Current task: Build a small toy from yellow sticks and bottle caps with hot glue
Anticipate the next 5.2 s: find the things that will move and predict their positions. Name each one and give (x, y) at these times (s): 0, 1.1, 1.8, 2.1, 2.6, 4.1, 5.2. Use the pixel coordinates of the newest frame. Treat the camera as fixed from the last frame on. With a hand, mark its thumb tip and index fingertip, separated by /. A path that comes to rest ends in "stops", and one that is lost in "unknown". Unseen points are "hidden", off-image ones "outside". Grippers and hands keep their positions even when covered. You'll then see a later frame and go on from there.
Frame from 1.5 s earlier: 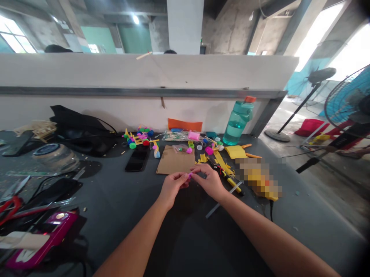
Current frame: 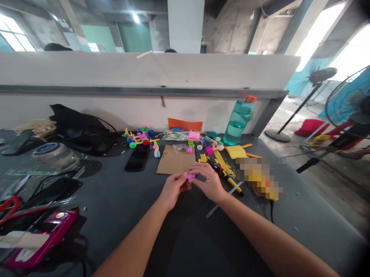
pink bottle cap: (191, 176) (190, 176) (191, 175) (198, 165) (204, 159) (163, 196) (175, 187)
left hand: (188, 173)/(191, 178) (186, 172)/(191, 180) (185, 171)/(190, 180) (175, 163)/(178, 167) (171, 209)/(147, 198) (152, 206)/(152, 193) (167, 202)/(168, 182)
right hand: (189, 179)/(189, 175) (189, 179)/(188, 175) (191, 177)/(190, 174) (199, 166)/(199, 165) (205, 160)/(204, 159) (163, 196)/(161, 197) (176, 186)/(178, 183)

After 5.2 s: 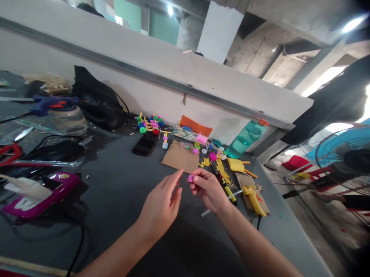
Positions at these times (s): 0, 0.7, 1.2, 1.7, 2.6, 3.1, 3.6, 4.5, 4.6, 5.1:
pink bottle cap: (190, 178) (192, 185) (188, 183) (189, 185) (190, 186) (189, 186) (189, 187) (190, 187) (190, 187) (188, 185)
left hand: (178, 190)/(184, 172) (189, 183)/(191, 189) (190, 186)/(189, 186) (187, 183)/(189, 187) (187, 183)/(187, 191) (187, 183)/(186, 192) (187, 183)/(186, 192) (188, 184)/(192, 191) (187, 183)/(191, 191) (186, 182)/(189, 186)
right hand: (193, 178)/(192, 176) (191, 187)/(192, 183) (191, 187)/(191, 179) (190, 188)/(190, 184) (188, 190)/(186, 182) (187, 190)/(185, 183) (187, 193)/(186, 182) (187, 191)/(185, 184) (187, 190)/(185, 185) (188, 187)/(187, 182)

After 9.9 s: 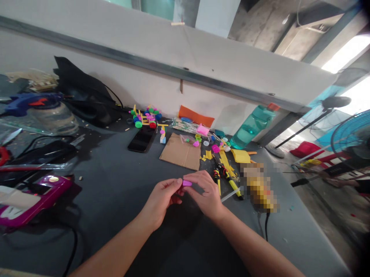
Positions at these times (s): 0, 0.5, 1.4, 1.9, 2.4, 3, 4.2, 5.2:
left hand: (184, 180)/(186, 187) (185, 181)/(186, 186) (182, 177)/(185, 181) (184, 178)/(185, 179) (181, 178)/(182, 173) (183, 179)/(183, 176) (184, 179)/(183, 172) (184, 180)/(185, 177)
right hand: (186, 187)/(183, 180) (187, 185)/(185, 180) (187, 182)/(184, 178) stops

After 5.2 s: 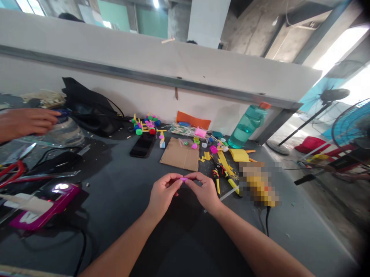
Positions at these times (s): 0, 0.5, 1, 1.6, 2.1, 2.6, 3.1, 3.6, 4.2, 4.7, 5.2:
pink bottle cap: (184, 179) (185, 179) (188, 174) (189, 173) (189, 173) (190, 172) (189, 172) (189, 172) (183, 180) (188, 176) (187, 178)
left hand: (182, 180)/(183, 178) (180, 178)/(183, 176) (182, 186)/(186, 170) (184, 188)/(187, 170) (183, 188)/(184, 168) (186, 191)/(185, 168) (187, 192)/(184, 167) (187, 191)/(185, 168) (182, 183)/(185, 178) (185, 189)/(187, 170) (185, 189)/(188, 171)
right hand: (186, 180)/(185, 179) (187, 180)/(184, 179) (191, 175)/(189, 175) (191, 174)/(188, 174) (191, 174)/(189, 176) (192, 172)/(190, 175) (192, 173)/(190, 175) (192, 173)/(190, 175) (187, 177)/(184, 181) stops

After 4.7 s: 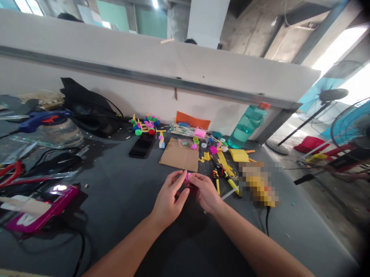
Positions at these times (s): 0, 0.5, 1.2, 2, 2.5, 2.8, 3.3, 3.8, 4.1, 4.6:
pink bottle cap: (188, 176) (187, 178) (188, 175) (189, 177) (192, 174) (190, 177) (191, 175) (190, 175) (189, 178) (185, 183)
left hand: (185, 189)/(186, 171) (185, 190)/(187, 171) (184, 190)/(189, 172) (182, 191)/(189, 175) (183, 191)/(190, 174) (183, 192)/(190, 174) (184, 194)/(190, 172) (184, 193)/(189, 173) (184, 186)/(187, 176) (183, 181)/(186, 188)
right hand: (189, 176)/(186, 178) (188, 178)/(186, 179) (188, 178)/(188, 178) (186, 180)/(186, 178) (190, 177)/(191, 174) (188, 180)/(190, 173) (189, 177)/(188, 173) (188, 178)/(189, 174) (187, 180)/(188, 175) (183, 188)/(183, 178)

